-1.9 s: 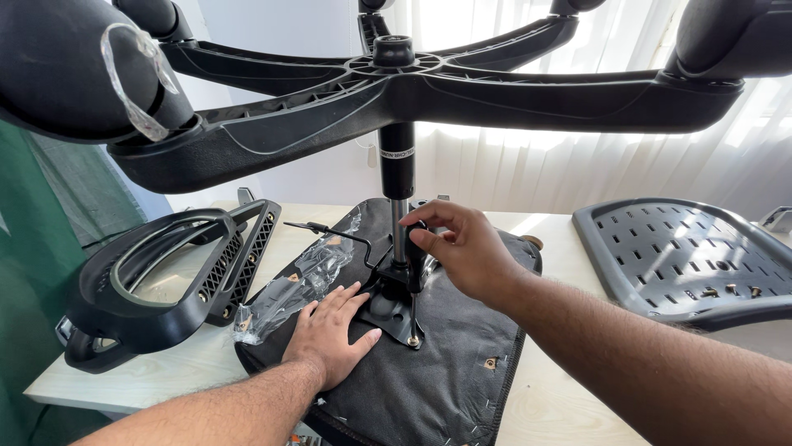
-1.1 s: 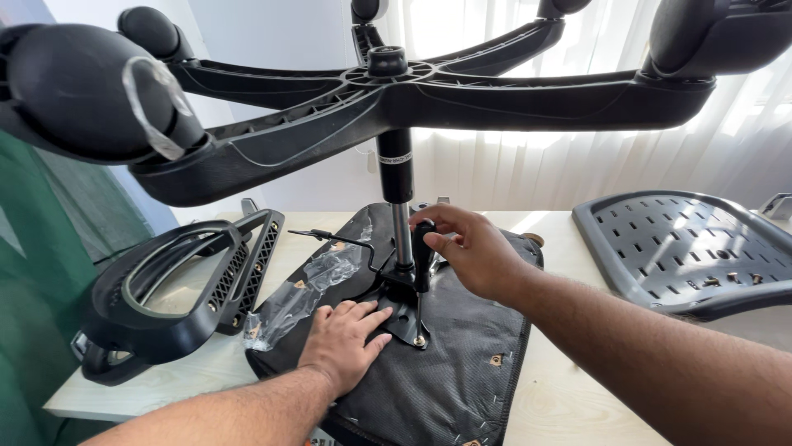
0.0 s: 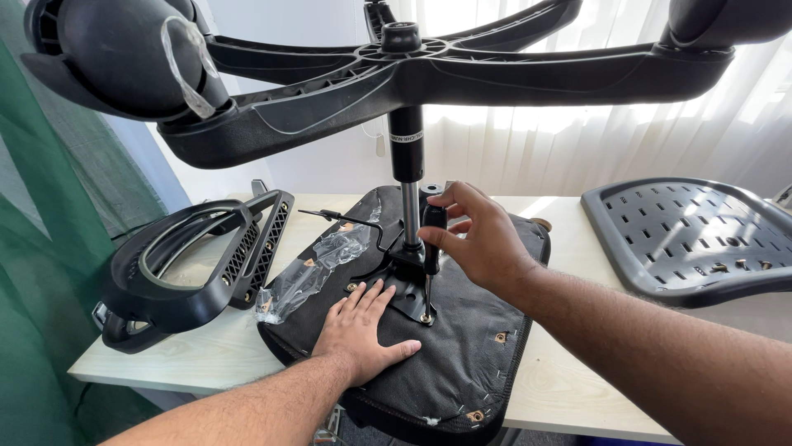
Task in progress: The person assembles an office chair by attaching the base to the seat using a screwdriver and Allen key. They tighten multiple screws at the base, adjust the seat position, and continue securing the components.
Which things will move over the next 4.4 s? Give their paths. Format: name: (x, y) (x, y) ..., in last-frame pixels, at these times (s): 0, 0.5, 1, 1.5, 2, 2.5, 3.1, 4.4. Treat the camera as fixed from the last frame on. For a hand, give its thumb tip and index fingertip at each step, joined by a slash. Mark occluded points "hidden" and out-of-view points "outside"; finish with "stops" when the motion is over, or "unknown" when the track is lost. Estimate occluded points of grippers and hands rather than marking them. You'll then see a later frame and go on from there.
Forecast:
black-handled screwdriver: (431, 258) (429, 259) (432, 253) (444, 252) (424, 250) (418, 248) (414, 251) (413, 253)
right hand: (422, 235)/(432, 205) (413, 232)/(423, 204) (432, 215)/(427, 198) (452, 209)/(452, 197) (421, 211)/(417, 195) (418, 215)/(407, 201) (412, 214)/(406, 199) (465, 319)/(452, 295)

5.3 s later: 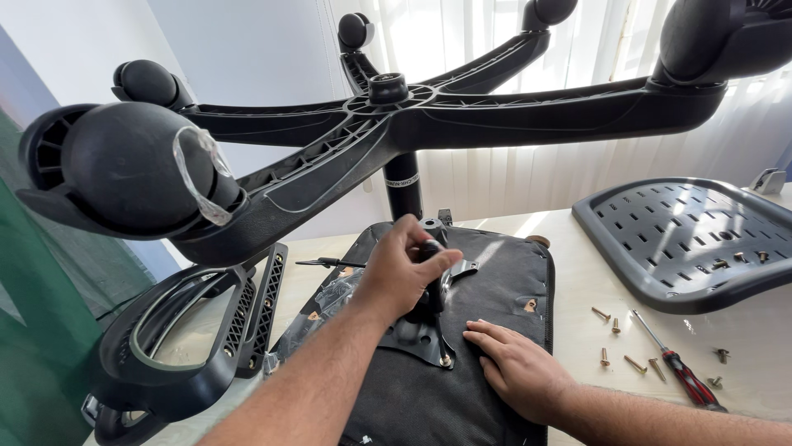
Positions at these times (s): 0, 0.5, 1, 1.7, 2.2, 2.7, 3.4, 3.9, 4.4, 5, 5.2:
left hand: (453, 250)/(433, 247) (427, 238)/(450, 250) (442, 250)/(447, 243) (440, 263)/(438, 244) (436, 260)/(427, 243) (412, 244)/(433, 231) (441, 249)/(443, 241) (445, 247)/(425, 244) (421, 243)/(436, 240) (409, 249)/(428, 251) (433, 258)/(415, 261)

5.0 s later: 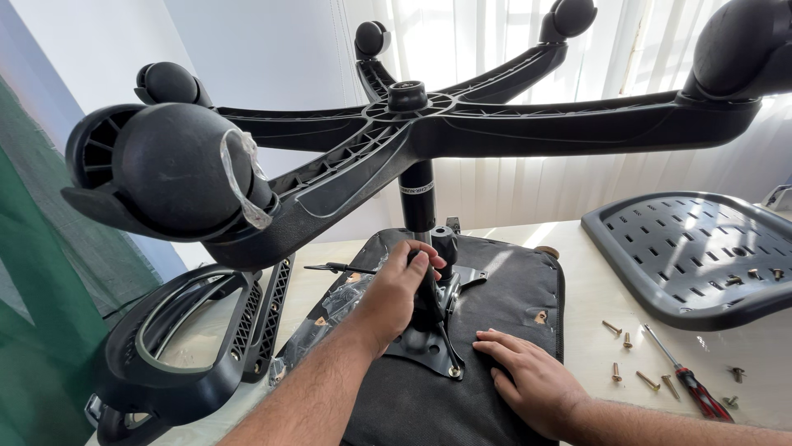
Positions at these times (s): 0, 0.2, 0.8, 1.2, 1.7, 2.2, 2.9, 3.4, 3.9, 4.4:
black-handled screwdriver: (432, 301) (435, 304) (434, 307) (453, 310) (432, 303) (437, 301) (448, 303) (446, 302) (439, 301) (437, 299)
left hand: (420, 254)/(438, 257) (443, 264)/(425, 267) (425, 255)/(444, 255) (477, 273)/(455, 276) (442, 244)/(441, 258) (448, 255)/(441, 260) (457, 259)/(455, 268) (444, 245)/(462, 256) (452, 254)/(440, 248) (435, 244)/(448, 254)

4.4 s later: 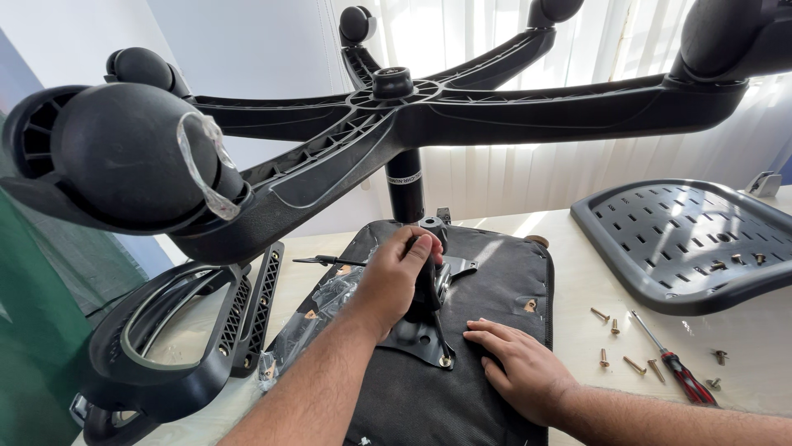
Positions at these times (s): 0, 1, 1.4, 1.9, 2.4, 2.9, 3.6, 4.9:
left hand: (426, 236)/(440, 247) (453, 257)/(437, 255) (443, 245)/(433, 248) (419, 234)/(443, 243) (443, 245)/(422, 247) (429, 241)/(442, 251) (418, 232)/(435, 249) (433, 246)/(446, 265)

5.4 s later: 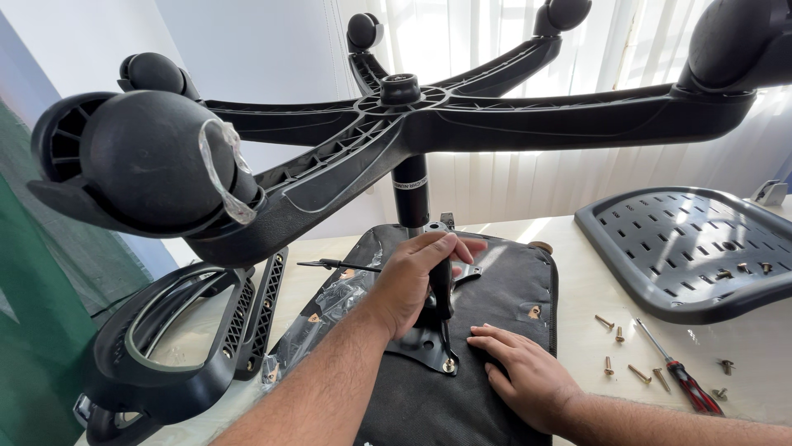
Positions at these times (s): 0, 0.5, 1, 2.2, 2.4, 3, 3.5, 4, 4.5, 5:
black-handled screwdriver: (443, 300) (459, 302) (437, 299) (456, 300) (446, 300) (399, 378) stops
brass screw: (449, 365) (449, 365) (449, 365) (449, 365) (449, 365) (449, 365) (448, 367) (447, 366) (449, 363) (456, 351)
left hand: (447, 233)/(466, 262) (480, 260)/(486, 252) (462, 257)/(437, 252) (493, 258)/(450, 260) (462, 251)/(425, 262) (394, 335)/(367, 345) (402, 351)/(358, 330) (388, 349)/(356, 335) (384, 348)/(356, 336) (407, 354)/(380, 332)
right hand: (488, 368)/(470, 338) (489, 367)/(470, 336) (489, 367)/(471, 336) (488, 369)/(471, 338) (488, 370)/(470, 339) (460, 382)/(448, 345) (448, 369)/(448, 366) (446, 366)/(446, 364) (454, 360)/(448, 357) (457, 350)/(454, 349)

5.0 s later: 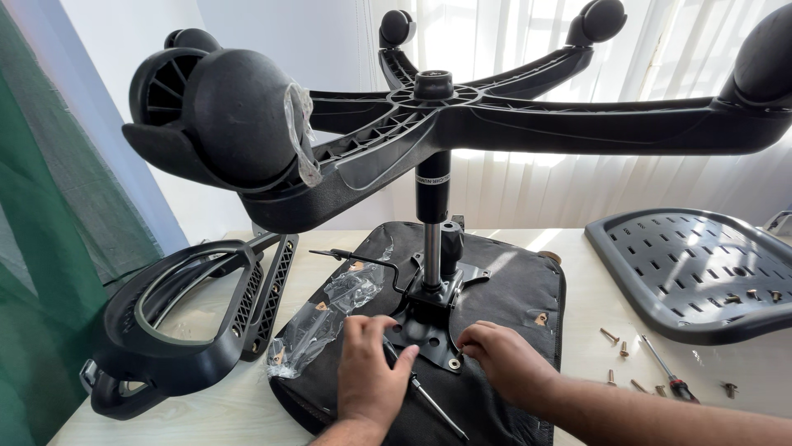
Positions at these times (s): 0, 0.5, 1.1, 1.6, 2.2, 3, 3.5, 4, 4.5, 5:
small metal washer: (454, 364) (460, 371) (462, 361) (465, 353) hidden hidden hidden (468, 353) (471, 359) hidden
left hand: (415, 349)/(390, 324) (464, 373)/(454, 366) (438, 330)/(439, 339) (465, 350)/(464, 354) (452, 341)/(455, 347) (463, 351)/(464, 356) (442, 349)/(444, 340) (462, 352)/(456, 342) (469, 354)/(465, 352) (472, 354)/(469, 359)
right hand: (464, 348)/(461, 347) (480, 349)/(468, 358) (481, 348)/(474, 358) (477, 352)/(470, 358) (479, 353)/(469, 359) (480, 354)/(470, 359) (483, 352)/(470, 357) (482, 351)/(466, 353) (482, 351)/(466, 360) (481, 350)/(470, 364)

